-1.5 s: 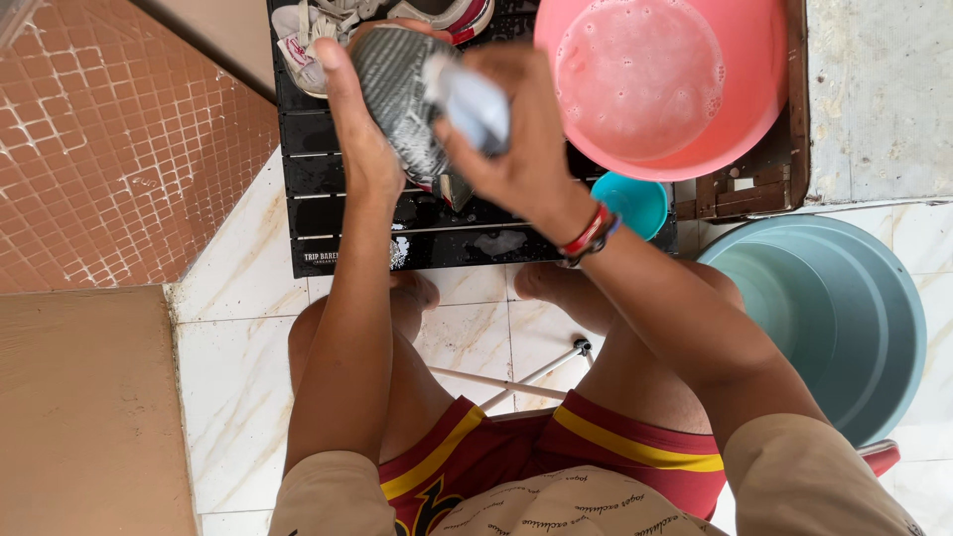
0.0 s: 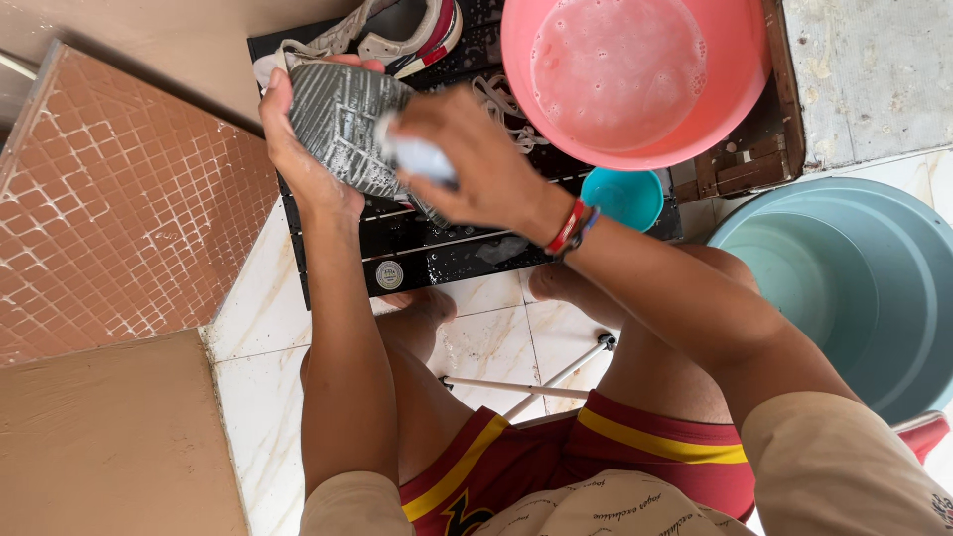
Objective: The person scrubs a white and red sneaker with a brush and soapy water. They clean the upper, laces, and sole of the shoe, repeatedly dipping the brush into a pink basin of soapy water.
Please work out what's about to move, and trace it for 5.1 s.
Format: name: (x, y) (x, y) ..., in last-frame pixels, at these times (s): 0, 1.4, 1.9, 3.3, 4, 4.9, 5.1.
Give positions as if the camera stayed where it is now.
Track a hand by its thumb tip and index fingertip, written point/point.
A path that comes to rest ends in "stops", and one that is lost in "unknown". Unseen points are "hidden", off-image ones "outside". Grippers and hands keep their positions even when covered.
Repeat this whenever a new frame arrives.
white and red unlaced sneaker with dark sole: (357, 134) (345, 153) (346, 154) (367, 153) (349, 144) (350, 137) (359, 150)
pale blue scrub brush: (417, 152) (414, 151) (403, 146) (421, 103) (385, 206) (386, 170) (412, 153)
left hand: (280, 79)/(354, 67) (216, 87)/(302, 74) (254, 82)/(283, 91) (259, 84)/(311, 93) (235, 85)/(305, 85) (235, 86)/(322, 79) (227, 88)/(327, 74)
right hand: (403, 179)/(396, 141) (402, 170)/(411, 128) (392, 172)/(405, 136) (401, 127)/(410, 93) (376, 209)/(378, 185) (372, 184)/(379, 147) (391, 171)/(393, 144)

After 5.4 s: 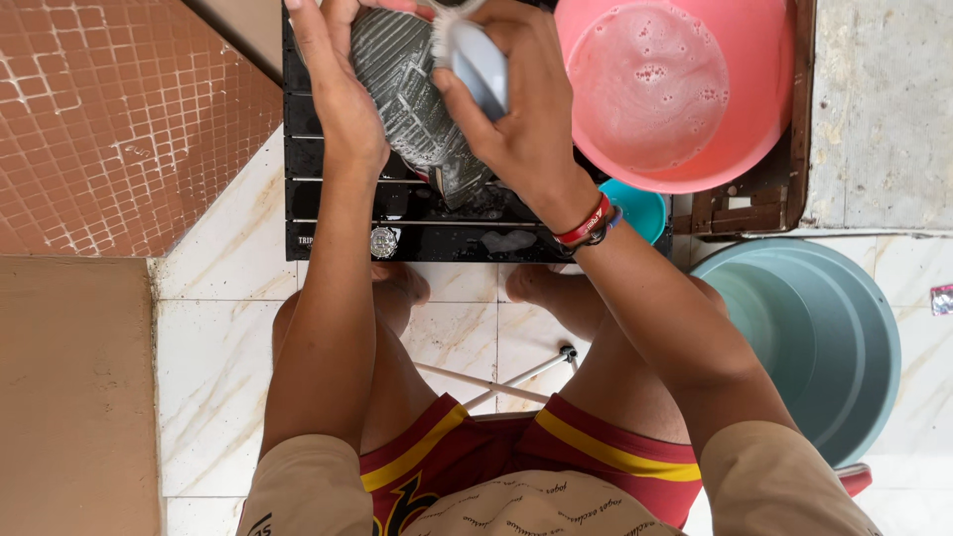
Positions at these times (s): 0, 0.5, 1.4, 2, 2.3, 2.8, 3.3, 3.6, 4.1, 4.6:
white and red unlaced sneaker with dark sole: (415, 101) (403, 94) (417, 83) (396, 86) (401, 84) (429, 82) (428, 109) (439, 65) (438, 113) (422, 108)
pale blue scrub brush: (471, 64) (456, 114) (436, 159) (430, 135) (445, 139) (425, 157) (458, 85) (440, 126) (481, 58) (490, 77)
left hand: (289, 1)/(405, 15) outside outside/(414, 13) (256, 3)/(389, 18) outside/(388, 11) outside/(423, 25) (302, 20)/(436, 24) (301, 21)/(434, 18) (309, 30)/(430, 23) (293, 16)/(405, 20)
right hand: (435, 92)/(456, 48) (429, 133)/(439, 104) (413, 163)/(430, 130) (406, 135)/(426, 123) (420, 145)/(440, 120) (406, 145)/(420, 124) (433, 89)/(457, 45) (418, 120)/(437, 87) (447, 69)/(476, 32) (447, 98)/(477, 57)

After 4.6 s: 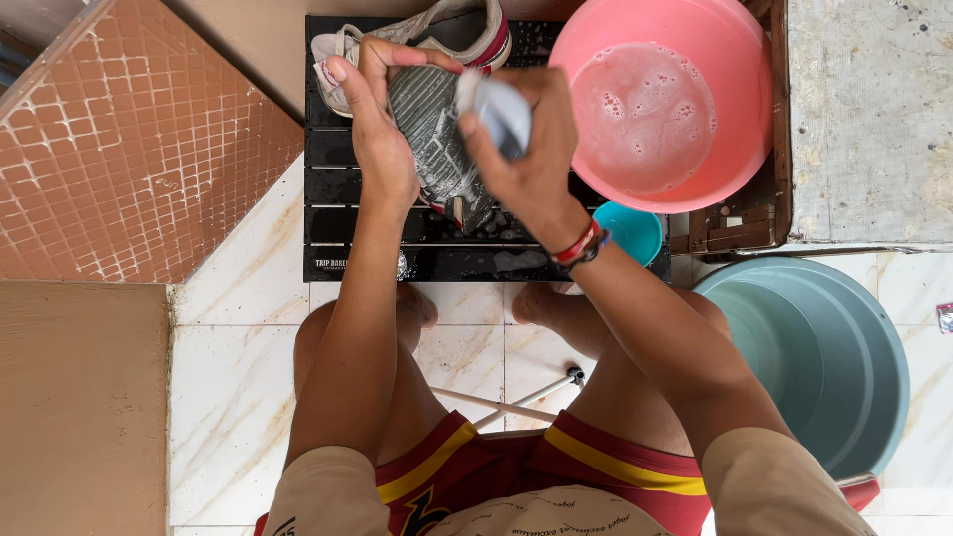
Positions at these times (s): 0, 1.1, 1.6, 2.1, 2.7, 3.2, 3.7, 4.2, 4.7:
white and red unlaced sneaker with dark sole: (436, 140) (436, 135) (431, 135) (452, 144) (455, 144) (454, 140) (474, 150) (477, 191) (490, 167)
pale blue scrub brush: (496, 113) (486, 117) (490, 107) (605, 116) (591, 63) (479, 152) (527, 87) (500, 137) (521, 101)
left hand: (331, 66)/(422, 67) (334, 59)/(417, 68) (319, 57)/(403, 67) (327, 72)/(425, 79) (379, 76)/(463, 74) (421, 85)/(473, 89) (403, 100)/(482, 98) (411, 125)/(490, 111) (431, 117)/(507, 94)
right hand: (458, 131)/(484, 96) (454, 133)/(483, 113) (464, 118)/(486, 96) (592, 131)/(620, 104) (572, 64)/(598, 25) (462, 146)/(479, 100) (494, 102)/(498, 49) (479, 127)/(469, 85) (478, 108)/(474, 79)

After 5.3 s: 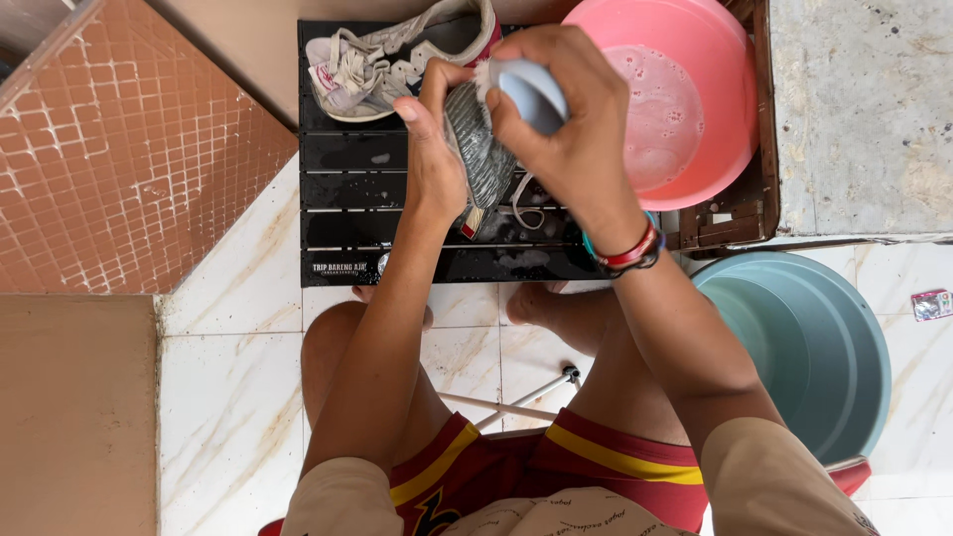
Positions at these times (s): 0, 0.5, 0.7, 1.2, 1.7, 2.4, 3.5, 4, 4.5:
white and red unlaced sneaker with dark sole: (478, 149) (448, 125) (451, 140) (440, 121) (437, 136) (436, 132) (480, 213) (497, 230) (499, 232)
pale blue scrub brush: (521, 94) (460, 185) (505, 114) (457, 181) (476, 135) (488, 140) hidden hidden hidden
left hand: (393, 113)/(478, 97) (367, 72)/(442, 76) (399, 64)/(443, 67) (386, 69)/(426, 72) (397, 68)/(435, 70) (398, 65)/(440, 65) (458, 114)/(458, 126) (479, 131)/(453, 140) (558, 277)/(497, 187)
right hand: (490, 104)/(488, 77) (443, 176)/(448, 156) (485, 113)/(498, 84) (434, 189)/(438, 166) (458, 142)/(453, 112) (465, 140)/(475, 117) unknown

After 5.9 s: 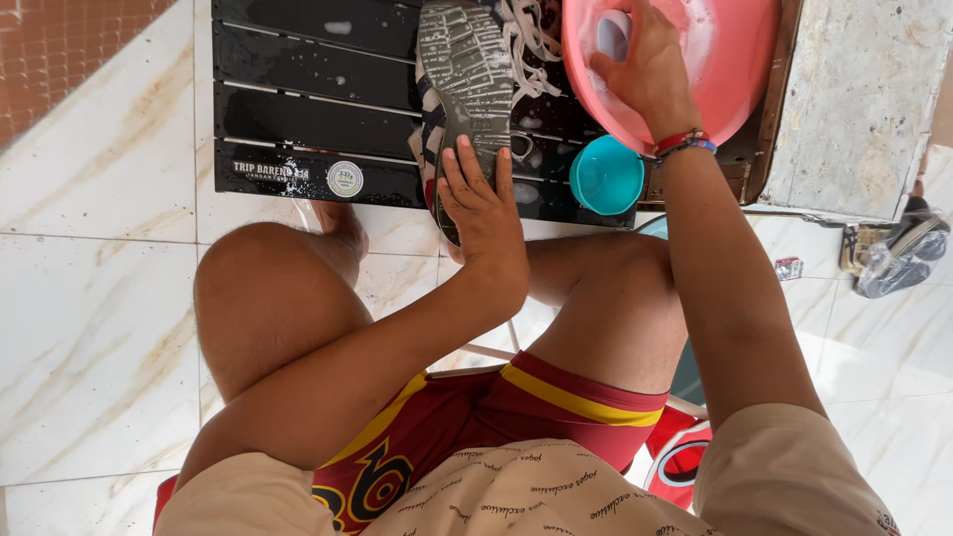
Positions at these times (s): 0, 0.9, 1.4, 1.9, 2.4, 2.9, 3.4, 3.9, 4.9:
white and red unlaced sneaker with dark sole: (466, 119) (457, 132) (463, 142) (460, 142) (458, 143) (458, 140) stops
pale blue scrub brush: (612, 39) (454, 66) (457, 95) (466, 85) (449, 96) (449, 66) (472, 10) (473, 8) (461, 12)
left hand: (452, 237)/(503, 151) (445, 261)/(508, 151) (496, 219)/(501, 154) (491, 216)/(499, 152) (495, 203)/(496, 153) (494, 204)/(498, 150) (495, 202)/(499, 150) (494, 201)/(498, 149) (488, 211)/(498, 149)
right hand: (599, 54)/(626, 12) (439, 81)/(427, 43) (440, 107)/(424, 82) (448, 99)/(431, 78) (436, 106)/(421, 77) (431, 80)/(422, 55) (445, 18)/outside (449, 11)/outside (440, 19)/(445, 4)

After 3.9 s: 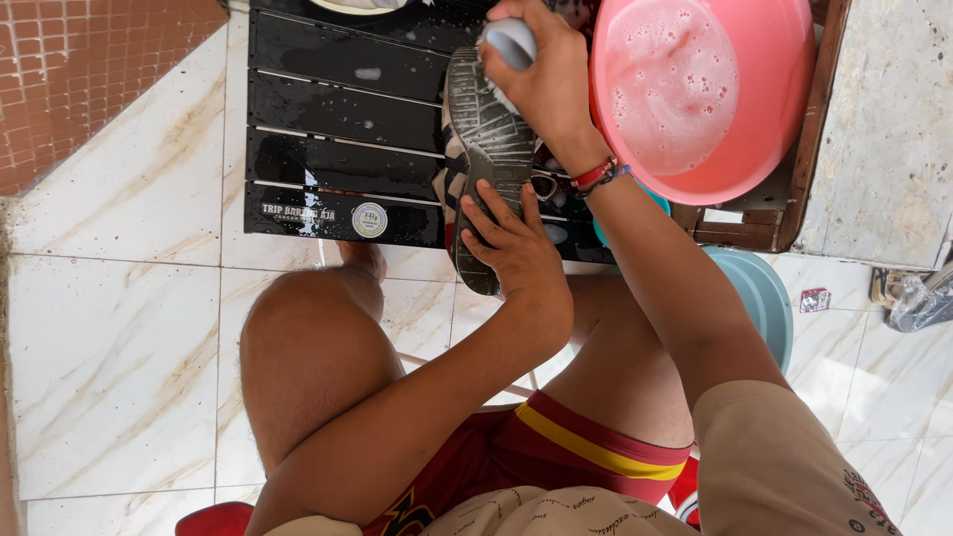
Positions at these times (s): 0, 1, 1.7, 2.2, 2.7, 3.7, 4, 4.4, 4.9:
pale blue scrub brush: (508, 49) (495, 52) (492, 86) (473, 104) (463, 120) (509, 88) (511, 89) (528, 90) (528, 165)
left hand: (517, 235)/(523, 182) (510, 243)/(523, 182) (514, 238)/(523, 182) (496, 282)/(527, 184) (510, 254)/(527, 183) (514, 237)/(524, 180) (513, 238)/(525, 181) (512, 231)/(524, 179) (505, 235)/(517, 179)
right hand: (483, 51)/(490, 24) (473, 58)/(479, 44) (478, 111)/(483, 63) (471, 121)/(457, 64) (454, 139)/(443, 103) (512, 113)/(515, 89) (479, 95)/(522, 118) (499, 104)/(538, 112) (505, 176)/(525, 180)

